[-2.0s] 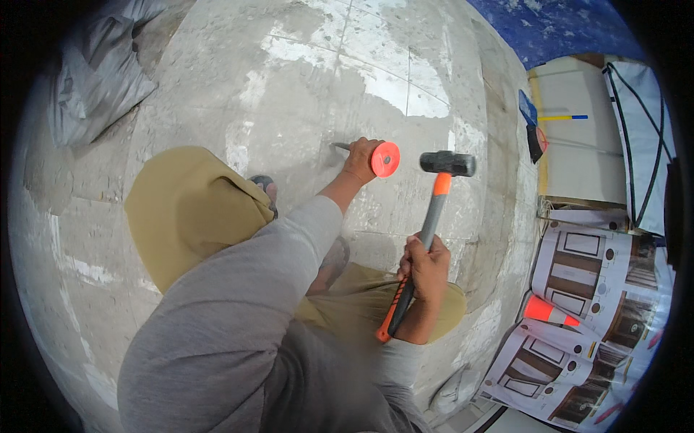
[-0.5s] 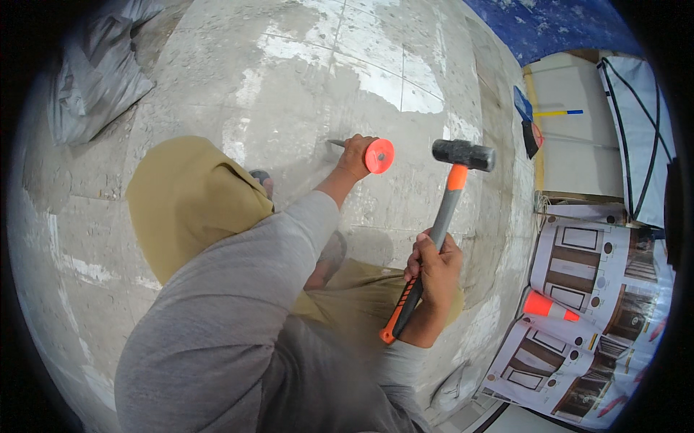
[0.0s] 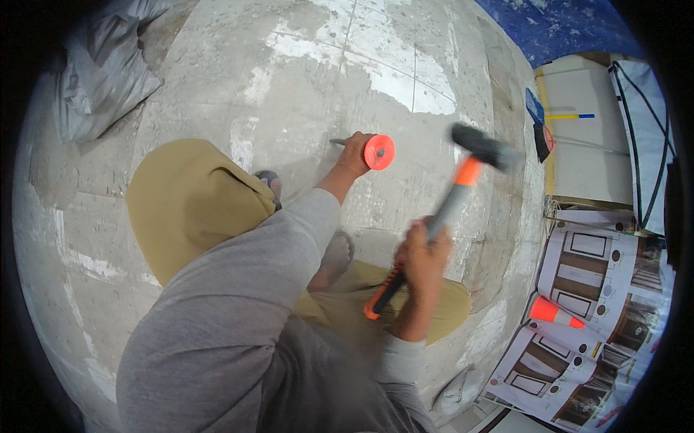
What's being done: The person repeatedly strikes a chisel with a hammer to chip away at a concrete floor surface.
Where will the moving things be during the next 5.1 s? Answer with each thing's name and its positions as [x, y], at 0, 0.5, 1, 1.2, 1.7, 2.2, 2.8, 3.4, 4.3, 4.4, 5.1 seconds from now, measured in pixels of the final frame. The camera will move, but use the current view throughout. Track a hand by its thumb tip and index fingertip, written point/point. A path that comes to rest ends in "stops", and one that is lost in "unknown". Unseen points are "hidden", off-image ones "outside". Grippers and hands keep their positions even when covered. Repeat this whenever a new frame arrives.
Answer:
hammer with orange and gray handle: [451, 201] [437, 217] [576, 221] [622, 252] [425, 214] [535, 219] [414, 213] [514, 220] [451, 219] [466, 220] [396, 206]
chisel with orange hand guard: [367, 148] [382, 156] [370, 150] [374, 146] [377, 158] [371, 152] [370, 156] [372, 156] [379, 159] [381, 156] [368, 155]
left hand: [380, 152]/[379, 144] [395, 161]/[396, 152] [384, 153]/[384, 145] [387, 149]/[386, 141] [389, 162]/[390, 155] [383, 153]/[383, 145] [385, 157]/[385, 151] [383, 159]/[385, 150] [389, 161]/[389, 155] [391, 159]/[392, 154] [382, 162]/[382, 155]
right hand: [414, 225]/[413, 230] [416, 242]/[416, 248] [536, 245]/[535, 244] [590, 226]/[587, 224] [406, 235]/[406, 241] [501, 246]/[497, 245] [398, 234]/[398, 241] [486, 246]/[482, 246] [429, 244]/[428, 249] [441, 244]/[440, 249] [388, 232]/[389, 237]

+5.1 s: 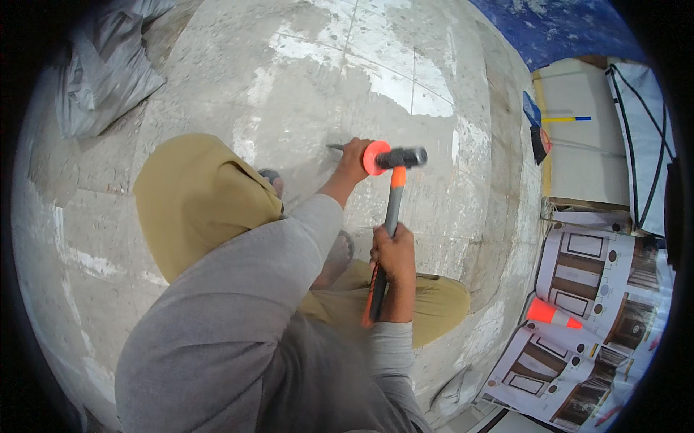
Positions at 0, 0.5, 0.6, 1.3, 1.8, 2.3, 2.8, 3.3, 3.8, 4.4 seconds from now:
hammer with orange and gray handle: [394, 204] [454, 218] [485, 217] [573, 244] [447, 220] [545, 220] [395, 208] [441, 220] [545, 220] [455, 221]
chisel with orange hand guard: [364, 155] [378, 158] [376, 157] [369, 155] [375, 165] [365, 158] [366, 163] [373, 169] [368, 161] [370, 164]
right hand: [386, 229]/[387, 235] [432, 246]/[430, 251] [456, 244]/[454, 247] [514, 224]/[514, 219] [426, 243]/[423, 248] [511, 250]/[509, 247] [381, 234]/[382, 240] [419, 245]/[419, 251] [495, 226]/[490, 229] [433, 247]/[430, 254]

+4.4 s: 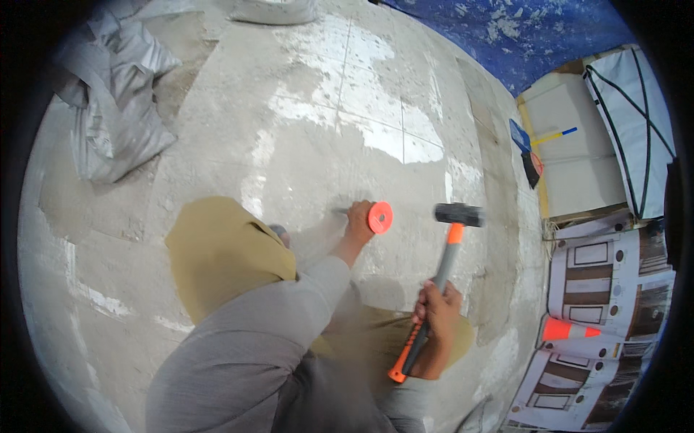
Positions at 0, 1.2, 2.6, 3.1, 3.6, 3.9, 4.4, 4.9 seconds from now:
hammer with orange and gray handle: [448, 258] [434, 258] [451, 256] [540, 242] [396, 251] [443, 255] [404, 255] [404, 271]
left hand: [379, 216]/[376, 212] [380, 215]/[379, 211] [381, 214]/[379, 203] [377, 209]/[375, 199] [377, 208]/[374, 197] [377, 210]/[374, 201] [370, 210]/[370, 205] [394, 221]/[392, 213]
right hand: [430, 283]/[428, 290] [421, 278]/[420, 283] [432, 278]/[429, 282] [508, 266]/[505, 263] [386, 269]/[386, 275] [430, 275]/[427, 282] [388, 272]/[390, 276] [393, 282]/[393, 287]

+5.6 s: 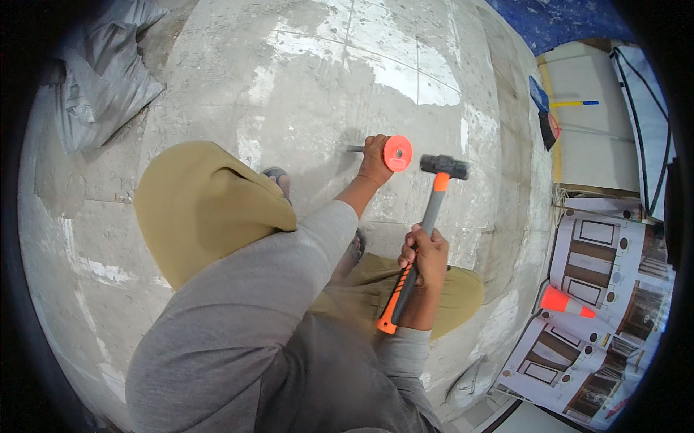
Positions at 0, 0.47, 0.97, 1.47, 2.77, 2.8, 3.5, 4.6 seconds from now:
hammer with orange and gray handle: [432, 211] [582, 208] [429, 210] [523, 199] [402, 212] [398, 211] [356, 218] [352, 217]
chisel with orange hand guard: [383, 152] [374, 141] [381, 153] [380, 151] [370, 140] [368, 138] [310, 109] [405, 24]
left hand: [396, 155]/[396, 146] [388, 144]/[384, 130] [396, 157]/[396, 147] [394, 154]/[393, 144] [380, 144]/[372, 131] [377, 141]/[370, 129] [322, 94]/[315, 93] [399, 46]/[393, 35]
right hand: [417, 227]/[417, 232] [535, 194]/[532, 198] [413, 233]/[415, 239] [495, 221]/[493, 225] [391, 220]/[391, 225] [386, 218]/[387, 224] [349, 224]/[349, 234] [350, 230]/[349, 237]

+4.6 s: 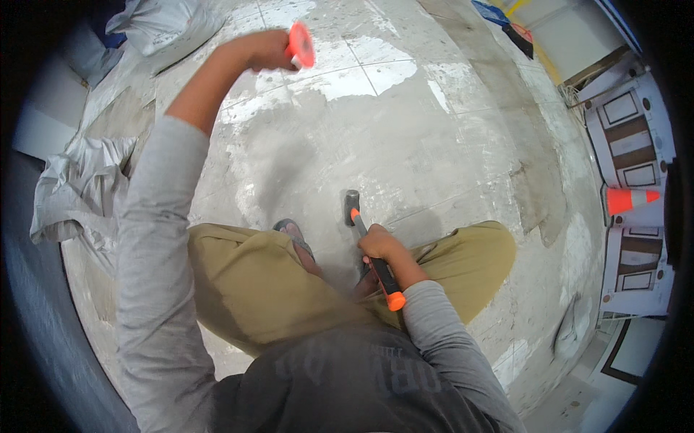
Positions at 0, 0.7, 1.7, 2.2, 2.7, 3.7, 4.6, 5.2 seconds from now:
hammer with orange and gray handle: [362, 231] [360, 230] [356, 234] [356, 226] [361, 227] [389, 267] [386, 172] [526, 3]
chisel with orange hand guard: [291, 50] [298, 98] [251, 139] [297, 125] [332, 109] [326, 123] [327, 114] [342, 121]
left hand: [297, 71]/[290, 64] [299, 123]/[296, 110] [250, 156]/[245, 148] [303, 140]/[304, 129] [354, 110]/[345, 98] [330, 114]/[323, 110] [343, 117]/[334, 109] [353, 125]/[345, 121]
right hand: [365, 243]/[368, 249] [362, 242]/[361, 248] [353, 239]/[351, 243] [349, 232]/[350, 236] [358, 238]/[358, 241] [364, 238]/[364, 241] [378, 188]/[380, 193] [467, 2]/[460, 16]

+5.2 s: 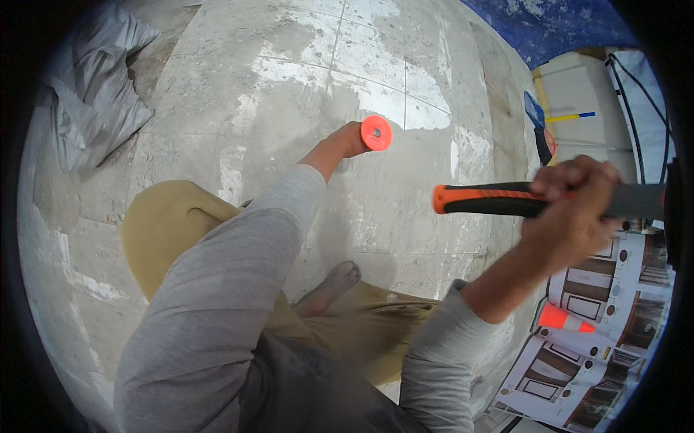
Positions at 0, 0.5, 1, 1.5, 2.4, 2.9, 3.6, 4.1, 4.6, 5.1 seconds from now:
hammer with orange and gray handle: [618, 200] [424, 204] [451, 175] [430, 210] [493, 176] [443, 212] [609, 234] [422, 206] [472, 209] [483, 178]
chisel with orange hand guard: [369, 136] [370, 134] [372, 135] [360, 111] [375, 139] [371, 125] [373, 133] [374, 134] [380, 136] [382, 140]
left hand: [377, 146]/[370, 137] [377, 148]/[376, 135] [378, 148]/[377, 137] [375, 123]/[371, 109] [385, 149]/[379, 139] [385, 138]/[381, 126] [384, 142]/[377, 132] [385, 146]/[384, 133] [389, 145]/[385, 134] [398, 153]/[392, 143]
right hand: [584, 161]/[571, 165] [409, 210]/[408, 217] [427, 182]/[426, 190] [415, 220]/[415, 226] [464, 177]/[458, 186] [427, 219]/[427, 226] [634, 195]/[613, 201] [406, 217]/[406, 224] [456, 218]/[452, 226] [463, 187]/[458, 193]

